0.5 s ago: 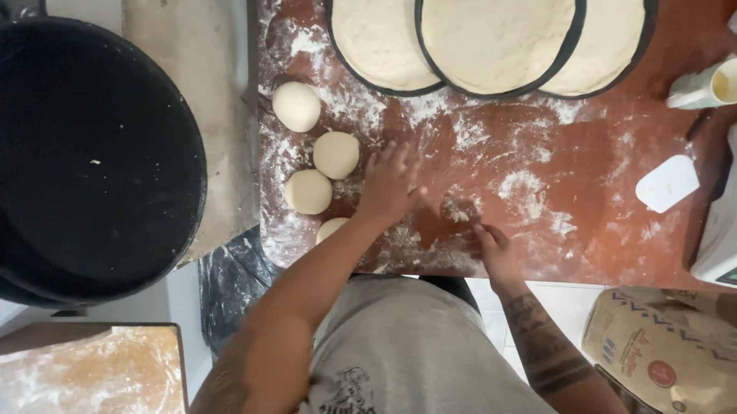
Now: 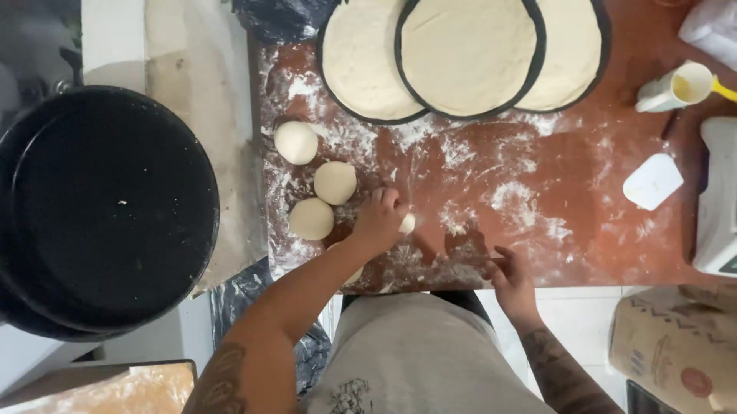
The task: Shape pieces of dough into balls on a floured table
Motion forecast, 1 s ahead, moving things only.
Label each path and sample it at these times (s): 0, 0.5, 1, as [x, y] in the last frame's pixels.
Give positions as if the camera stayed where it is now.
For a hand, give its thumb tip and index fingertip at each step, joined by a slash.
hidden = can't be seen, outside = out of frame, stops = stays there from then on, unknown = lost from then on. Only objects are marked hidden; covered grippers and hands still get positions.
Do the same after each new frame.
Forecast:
round dough ball: [402, 222] [398, 169] [400, 167]
left hand: [403, 239]/[403, 207] [401, 170]/[390, 144] [401, 276]/[398, 265]
right hand: [491, 265]/[498, 250] [504, 300]/[508, 287] [516, 278]/[515, 271]

